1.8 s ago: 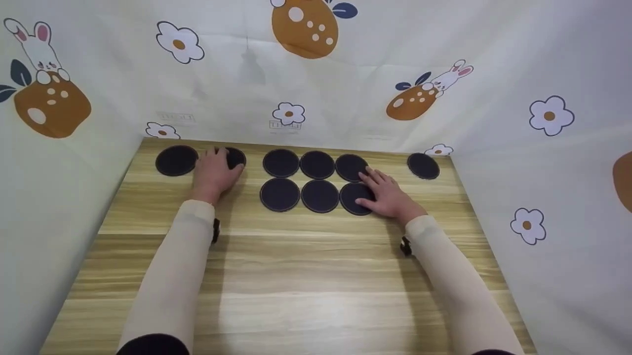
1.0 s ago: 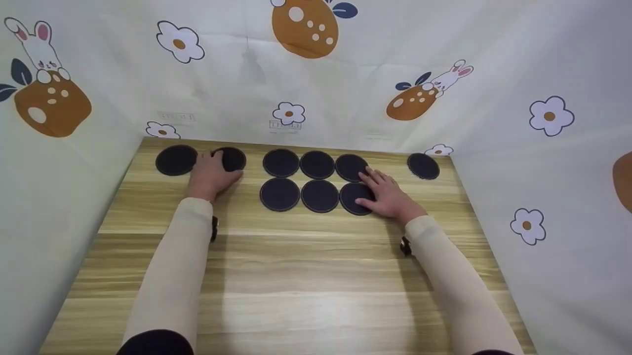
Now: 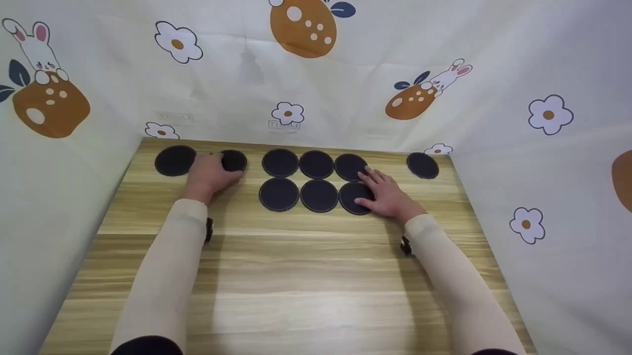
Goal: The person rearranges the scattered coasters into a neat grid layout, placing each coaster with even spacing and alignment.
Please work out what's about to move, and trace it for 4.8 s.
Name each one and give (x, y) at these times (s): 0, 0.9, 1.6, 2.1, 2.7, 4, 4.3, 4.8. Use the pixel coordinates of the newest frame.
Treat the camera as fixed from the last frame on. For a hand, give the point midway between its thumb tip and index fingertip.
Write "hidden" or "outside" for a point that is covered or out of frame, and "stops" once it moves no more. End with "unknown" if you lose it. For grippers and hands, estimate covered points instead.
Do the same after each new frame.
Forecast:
round black coaster: (229, 162) (249, 175) (263, 196) (272, 211) (278, 223) (278, 231) stops
left hand: (227, 168) (245, 181) (261, 202) (270, 216) (276, 228) (277, 236) stops

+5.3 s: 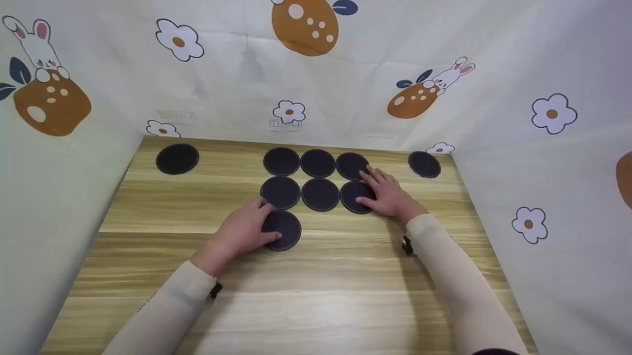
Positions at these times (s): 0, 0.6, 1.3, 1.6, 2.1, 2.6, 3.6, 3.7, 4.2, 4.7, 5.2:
round black coaster: (178, 159) (178, 159) (178, 159) (178, 159) (178, 157) (179, 157) (180, 158) (181, 158) (191, 158) (213, 160) (237, 164)
left hand: (273, 224) (244, 193) (200, 163) (187, 159) (178, 157) (175, 158) (177, 165) (177, 166) (188, 164) (210, 165) (232, 168)

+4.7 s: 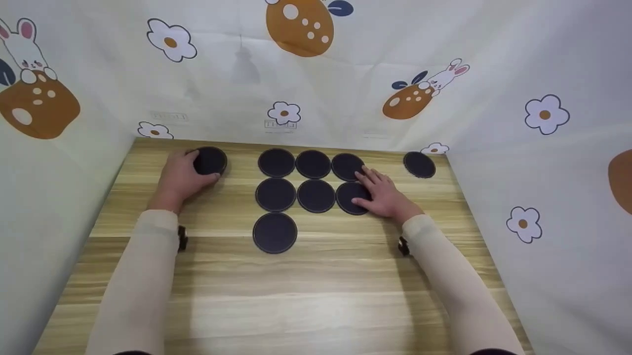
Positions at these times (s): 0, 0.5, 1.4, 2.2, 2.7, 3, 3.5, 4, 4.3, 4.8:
round black coaster: (207, 163) (232, 167) (280, 183) (310, 204) (320, 213) (323, 218) (325, 223) (323, 232) stops
left hand: (204, 167) (227, 170) (275, 187) (306, 208) (316, 217) (320, 221) (321, 227) (320, 236) stops

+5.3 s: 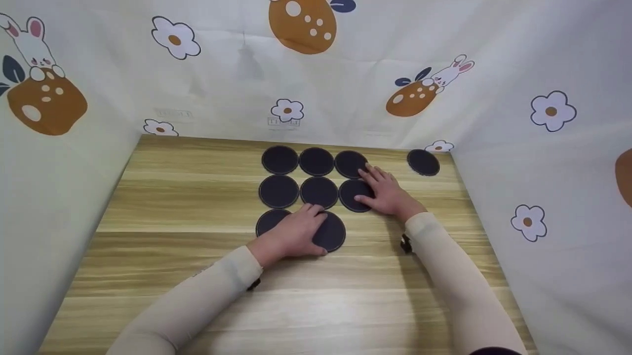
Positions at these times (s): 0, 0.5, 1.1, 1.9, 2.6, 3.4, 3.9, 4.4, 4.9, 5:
left hand: (323, 235) (323, 236) (323, 236) (314, 225) (295, 216) (276, 209) (275, 212) (279, 216) stops

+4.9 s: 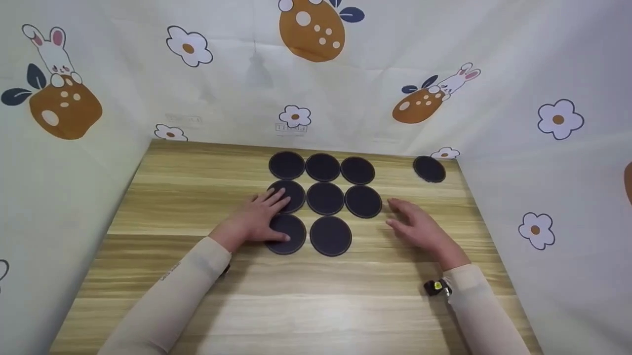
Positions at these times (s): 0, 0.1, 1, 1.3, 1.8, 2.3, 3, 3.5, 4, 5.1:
round black coaster: (430, 169) (430, 169) (430, 169) (430, 168) (428, 167) (427, 167) (427, 171) (419, 177) (405, 189) (379, 220)
right hand: (385, 213) (388, 210) (429, 174) (431, 171) (425, 171) (423, 172) (424, 176) (415, 181) (400, 194) (374, 226)

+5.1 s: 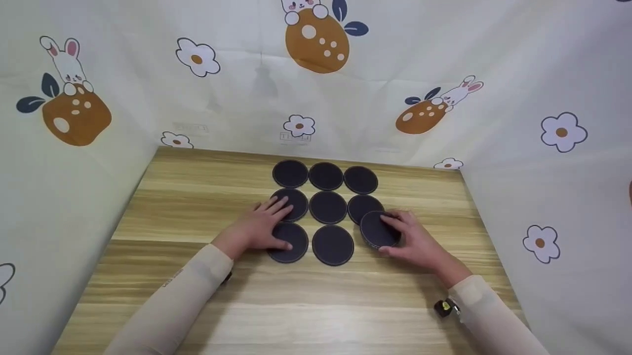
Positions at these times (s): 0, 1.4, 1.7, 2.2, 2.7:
round black coaster: (381, 230) (375, 245) stops
right hand: (376, 236) (370, 250) stops

